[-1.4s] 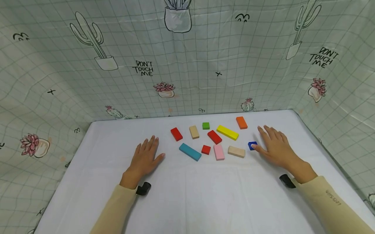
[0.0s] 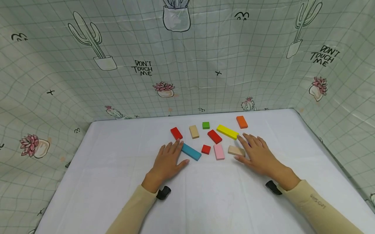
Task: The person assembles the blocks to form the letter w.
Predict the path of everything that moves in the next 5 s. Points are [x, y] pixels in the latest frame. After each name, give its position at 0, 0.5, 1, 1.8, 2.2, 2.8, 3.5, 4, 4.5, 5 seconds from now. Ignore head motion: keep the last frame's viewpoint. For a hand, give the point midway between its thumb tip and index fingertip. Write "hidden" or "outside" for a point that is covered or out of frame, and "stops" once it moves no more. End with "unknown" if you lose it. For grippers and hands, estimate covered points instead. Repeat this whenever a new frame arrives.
long teal block: [190, 151] [190, 151] [190, 154] [189, 154] [188, 156] [171, 158] [151, 160] [141, 159] stops
left hand: [187, 151] [192, 153] [194, 155] [194, 157] [193, 157] [176, 159] [156, 160] [146, 160] stops
right hand: [238, 146] [233, 149] [226, 151] [220, 155] stops

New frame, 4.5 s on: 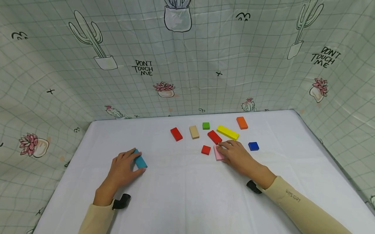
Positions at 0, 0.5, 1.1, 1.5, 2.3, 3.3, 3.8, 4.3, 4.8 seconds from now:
pink block: [218, 153] [218, 153] [218, 153] [218, 153] [212, 154] [177, 149] [163, 145] [155, 144] [148, 141]

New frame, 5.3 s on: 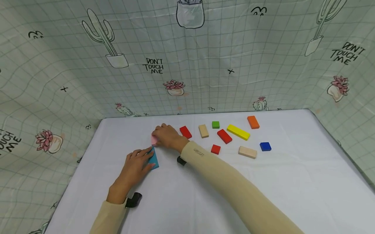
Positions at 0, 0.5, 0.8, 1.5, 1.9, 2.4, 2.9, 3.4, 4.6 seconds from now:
right hand: [156, 140] [157, 138] [155, 138] [152, 141] [152, 140] [164, 137] [191, 140] [213, 147] [215, 151]

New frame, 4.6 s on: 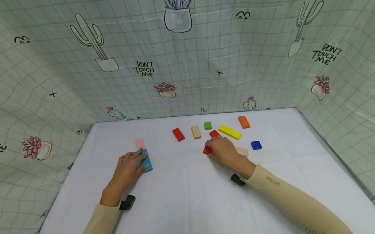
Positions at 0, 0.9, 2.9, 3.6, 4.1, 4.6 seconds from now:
small red square block: [207, 150] [186, 164] [155, 173] stops
right hand: [208, 151] [188, 163] [158, 170] [186, 150] [212, 141] [217, 141]

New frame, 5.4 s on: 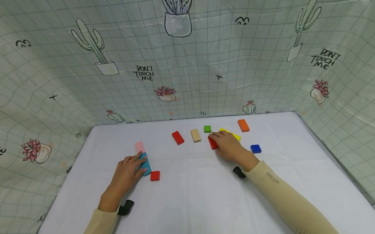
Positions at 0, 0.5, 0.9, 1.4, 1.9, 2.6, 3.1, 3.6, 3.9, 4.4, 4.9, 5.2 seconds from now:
red rectangular block: [213, 142] [209, 146] [194, 153] [178, 160] [171, 161] [165, 163] stops
right hand: [214, 141] [209, 146] [195, 153] [180, 160] [173, 162] [168, 164] [166, 165] [175, 159] [191, 155] [213, 151] [228, 152] [236, 154]

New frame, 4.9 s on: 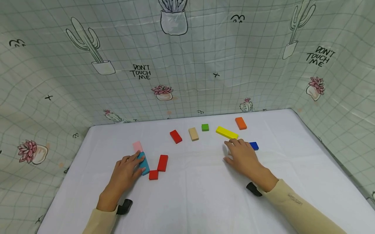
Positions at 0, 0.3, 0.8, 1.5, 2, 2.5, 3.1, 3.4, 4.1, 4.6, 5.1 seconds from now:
plain wooden block: [236, 152] [236, 152] [233, 154] [231, 156] [223, 156] [201, 152] [176, 147] [168, 147] [163, 147] stops
right hand: [226, 150] [233, 152] [234, 156] [232, 156] [224, 156] [203, 152] [179, 147] [171, 146] [166, 147] stops

